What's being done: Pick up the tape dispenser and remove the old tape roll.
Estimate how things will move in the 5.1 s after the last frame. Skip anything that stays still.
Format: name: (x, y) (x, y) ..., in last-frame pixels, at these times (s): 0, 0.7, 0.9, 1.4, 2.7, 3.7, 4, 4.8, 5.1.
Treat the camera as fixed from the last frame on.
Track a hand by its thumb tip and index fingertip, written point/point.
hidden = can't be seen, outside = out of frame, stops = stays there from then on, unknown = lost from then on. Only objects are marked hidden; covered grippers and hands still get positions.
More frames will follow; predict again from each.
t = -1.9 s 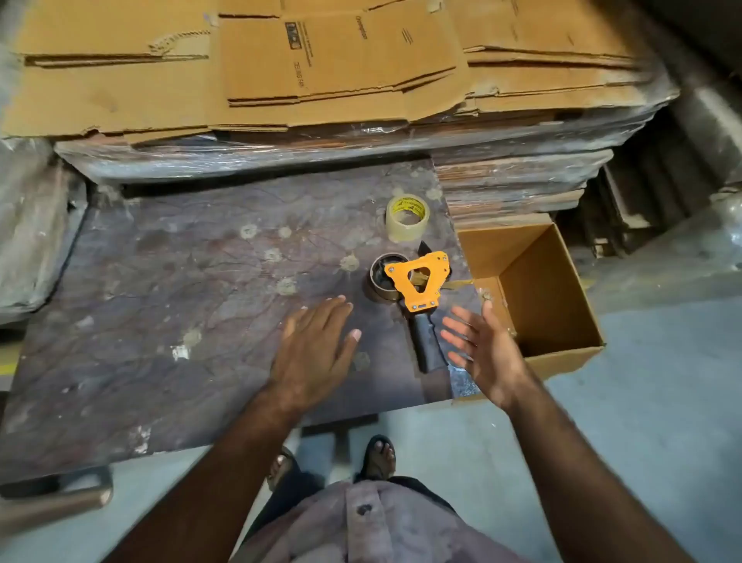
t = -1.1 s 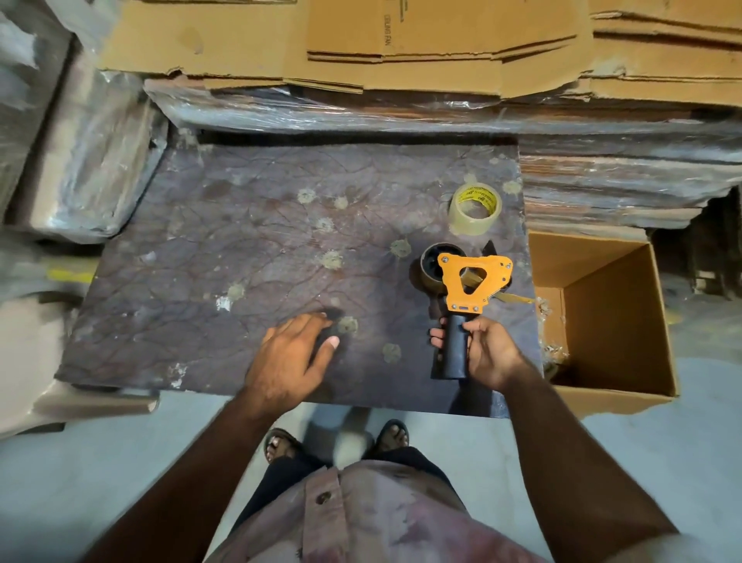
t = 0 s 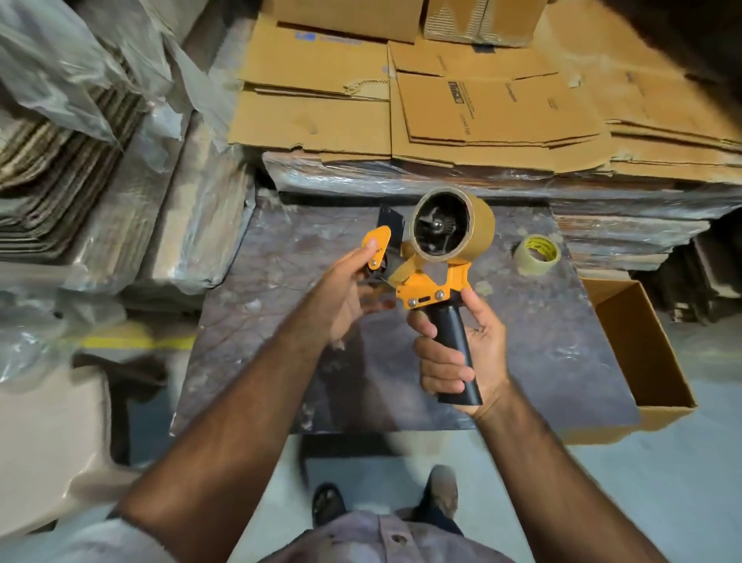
orange tape dispenser with black handle: (431, 293) (424, 302) (439, 300) (465, 290) (557, 304) (528, 299) (519, 308) (527, 324) (514, 342)
nearly used-up brown tape roll: (450, 225) (448, 245) (461, 245) (489, 242) (589, 267) (554, 241) (558, 244) (556, 263) (526, 280)
left hand: (378, 245)/(393, 257) (388, 232)/(380, 224) (380, 236)/(379, 221) (390, 269)/(382, 265) (538, 304)/(529, 276) (546, 282)/(535, 227) (569, 267)/(575, 218) (577, 258)/(558, 219) (529, 263)/(493, 274)
right hand: (452, 289)/(424, 330) (423, 325)/(390, 330) (410, 317)/(414, 334) (439, 314)/(443, 334) (539, 327)/(555, 345) (526, 323)/(533, 335) (524, 333)/(530, 344) (534, 350)/(539, 357) (528, 371)/(525, 375)

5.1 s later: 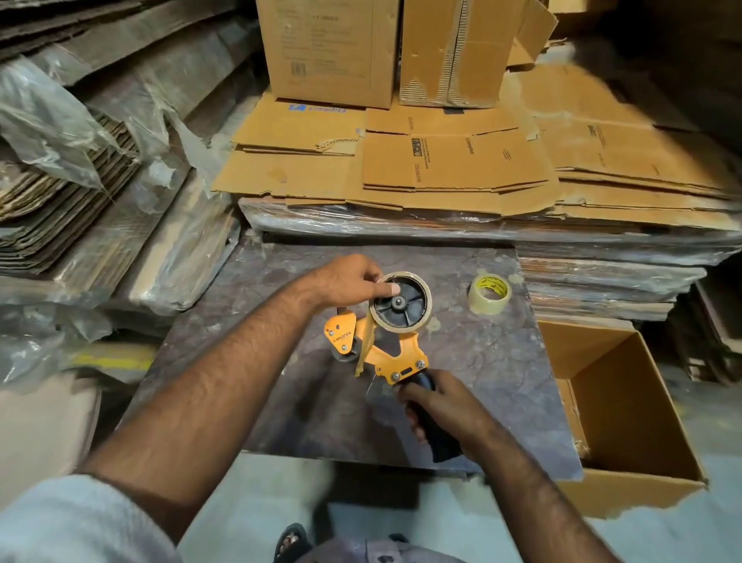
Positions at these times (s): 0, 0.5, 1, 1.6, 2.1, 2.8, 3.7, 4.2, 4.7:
orange tape dispenser with black handle: (401, 366) (386, 388) (382, 373) (388, 370) (390, 385) (391, 384) (391, 381) stops
nearly used-up brown tape roll: (400, 303) (389, 334) (398, 336) (400, 331) (408, 346) (407, 340) (403, 337) (408, 334) (390, 285)
left hand: (401, 287)/(376, 298) (391, 315)/(375, 321) (333, 348)/(329, 335) (386, 344)/(385, 330) (402, 339)/(390, 345) (404, 332)/(386, 338) (401, 327)/(394, 329) (405, 325)/(397, 323) (383, 313)/(389, 271)
right hand: (400, 392)/(402, 398) (380, 410)/(381, 419) (371, 386)/(370, 396) (408, 352)/(433, 355) (417, 354)/(416, 348) (414, 345)/(420, 341) (412, 342)/(417, 334) (414, 327)/(425, 331) (392, 333)/(403, 270)

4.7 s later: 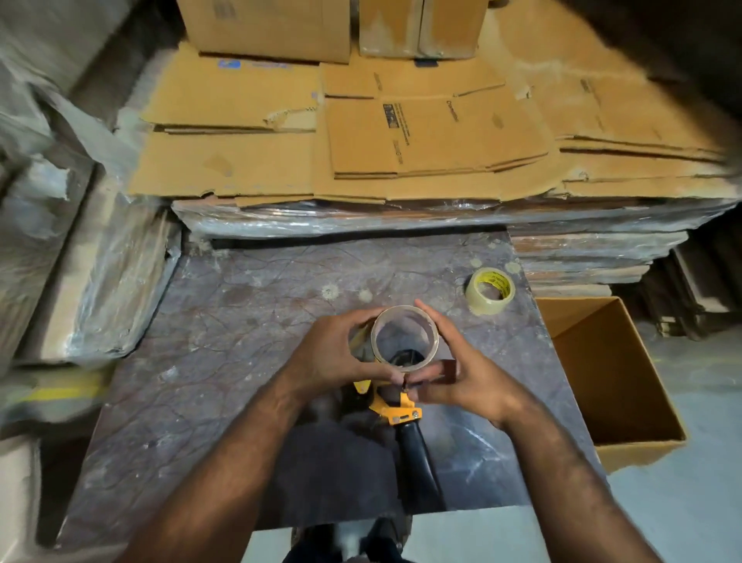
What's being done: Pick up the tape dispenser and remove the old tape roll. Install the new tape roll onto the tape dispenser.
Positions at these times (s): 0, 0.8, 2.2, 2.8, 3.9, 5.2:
nearly used-up brown tape roll: (403, 338) (447, 305) (437, 280) stops
clear tape roll with yellow core: (489, 290) (489, 290) (414, 321) (340, 350) (371, 347) (433, 389)
left hand: (400, 378)/(397, 314) (411, 311)/(394, 289) (405, 320)/(388, 289) (281, 362)/(283, 313) (313, 326)/(316, 331) (392, 379)/(390, 374)
right hand: (413, 399)/(414, 309) (433, 330)/(464, 288) (450, 316)/(424, 300) (303, 396)/(326, 343) (314, 398)/(357, 333) (401, 416)/(444, 390)

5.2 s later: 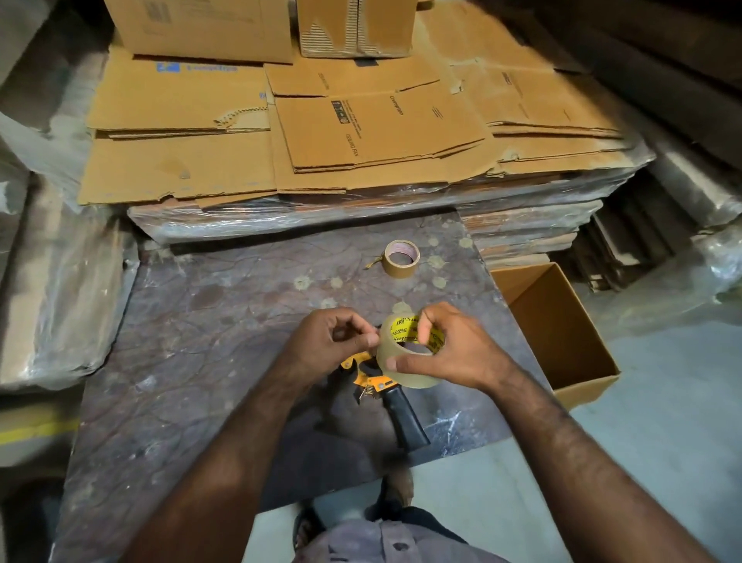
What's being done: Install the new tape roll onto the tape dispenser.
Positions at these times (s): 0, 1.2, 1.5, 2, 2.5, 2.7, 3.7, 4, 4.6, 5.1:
clear tape roll with yellow core: (412, 348) (392, 336) (384, 334) (391, 334) (383, 335) (381, 335) (377, 337) (376, 338) (375, 331) (378, 340)
left hand: (376, 340)/(374, 336) (374, 363)/(373, 364) (368, 367)/(369, 359) (372, 371)/(376, 366) (375, 371)/(367, 347) (368, 367)/(360, 360) (373, 332)/(361, 328) (384, 364)/(365, 311) (378, 354)/(362, 306) (372, 361)/(367, 312)
right hand: (390, 366)/(423, 342) (408, 363)/(375, 309) (391, 361)/(385, 301) (406, 343)/(408, 307) (393, 337)/(399, 331) (395, 336)/(398, 335) (393, 337)/(389, 344) (390, 360)/(378, 315) (388, 347)/(381, 308) (391, 358)/(384, 318)

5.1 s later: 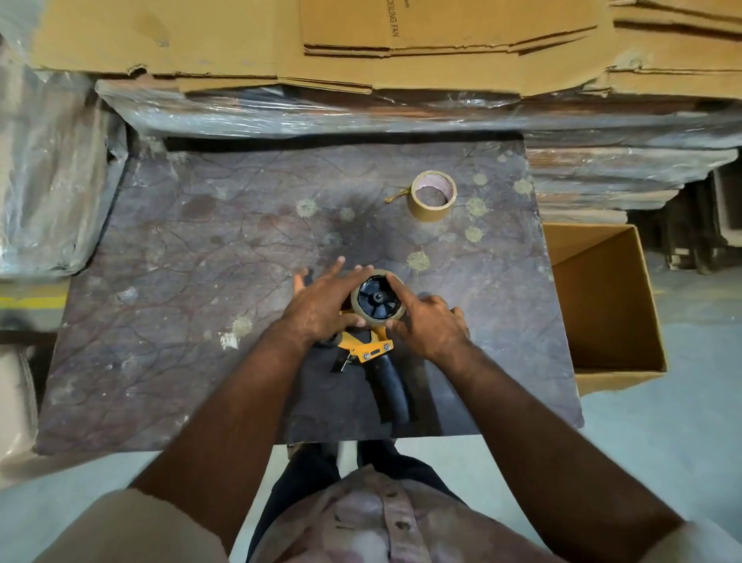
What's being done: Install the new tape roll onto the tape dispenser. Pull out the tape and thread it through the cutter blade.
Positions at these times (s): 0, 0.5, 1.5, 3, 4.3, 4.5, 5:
orange tape dispenser with black handle: (371, 349) (369, 349) (354, 350) (396, 298) (499, 340) (500, 342) (505, 346)
clear tape roll with yellow core: (378, 298) (368, 299) (369, 307) (452, 215) (561, 261) stops
left hand: (365, 323)/(370, 263) (322, 346)/(321, 308) (236, 398)/(240, 360) (404, 260)/(375, 195) (466, 254)/(462, 229) (467, 248)/(462, 230) (469, 252)/(460, 249)
right hand: (389, 322)/(391, 273) (376, 382)/(384, 378) (371, 369)/(340, 370) (354, 330)/(354, 353) (443, 373)/(460, 397) (445, 374)/(461, 399) (452, 377)/(467, 401)

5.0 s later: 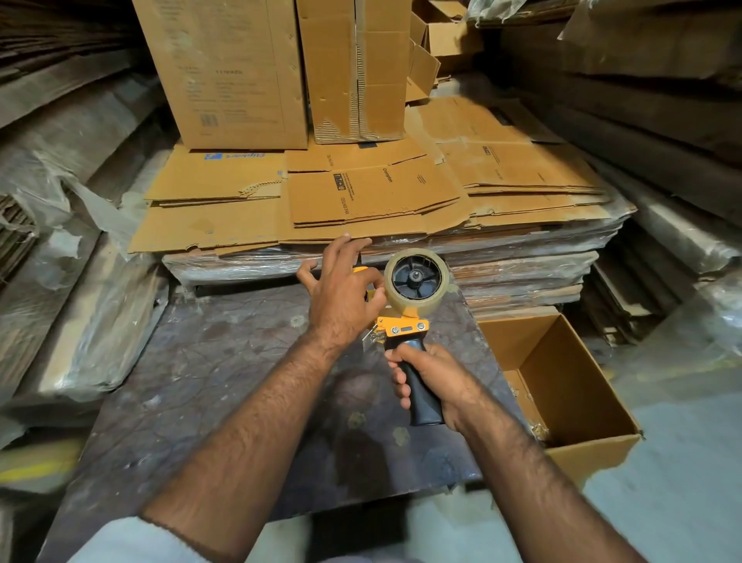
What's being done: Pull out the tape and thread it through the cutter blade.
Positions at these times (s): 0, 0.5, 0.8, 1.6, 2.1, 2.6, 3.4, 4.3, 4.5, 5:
orange tape dispenser with black handle: (405, 327) (408, 332) (397, 339) (367, 369) (363, 364) (368, 356) (368, 363) (367, 365) stops
clear tape roll with yellow core: (416, 280) (418, 286) (406, 290) (367, 319) (364, 316) (357, 309) (360, 318) (364, 317) (366, 321) (371, 325)
left hand: (384, 292)/(380, 291) (388, 299)/(387, 265) (403, 315)/(396, 257) (378, 297)/(356, 292) (366, 344)/(367, 294) (363, 329)/(362, 303) (365, 335)/(363, 317) (371, 332)/(364, 310) (371, 321)/(370, 295) (358, 343)/(362, 319)
right hand: (385, 358)/(393, 366) (392, 363)/(401, 370) (386, 372)/(393, 380) (369, 399)/(376, 405) (369, 390)/(370, 396) (371, 376)/(373, 390) (370, 389)/(372, 394) (370, 390)/(372, 394) (375, 388)/(374, 392) (375, 392)/(372, 397)

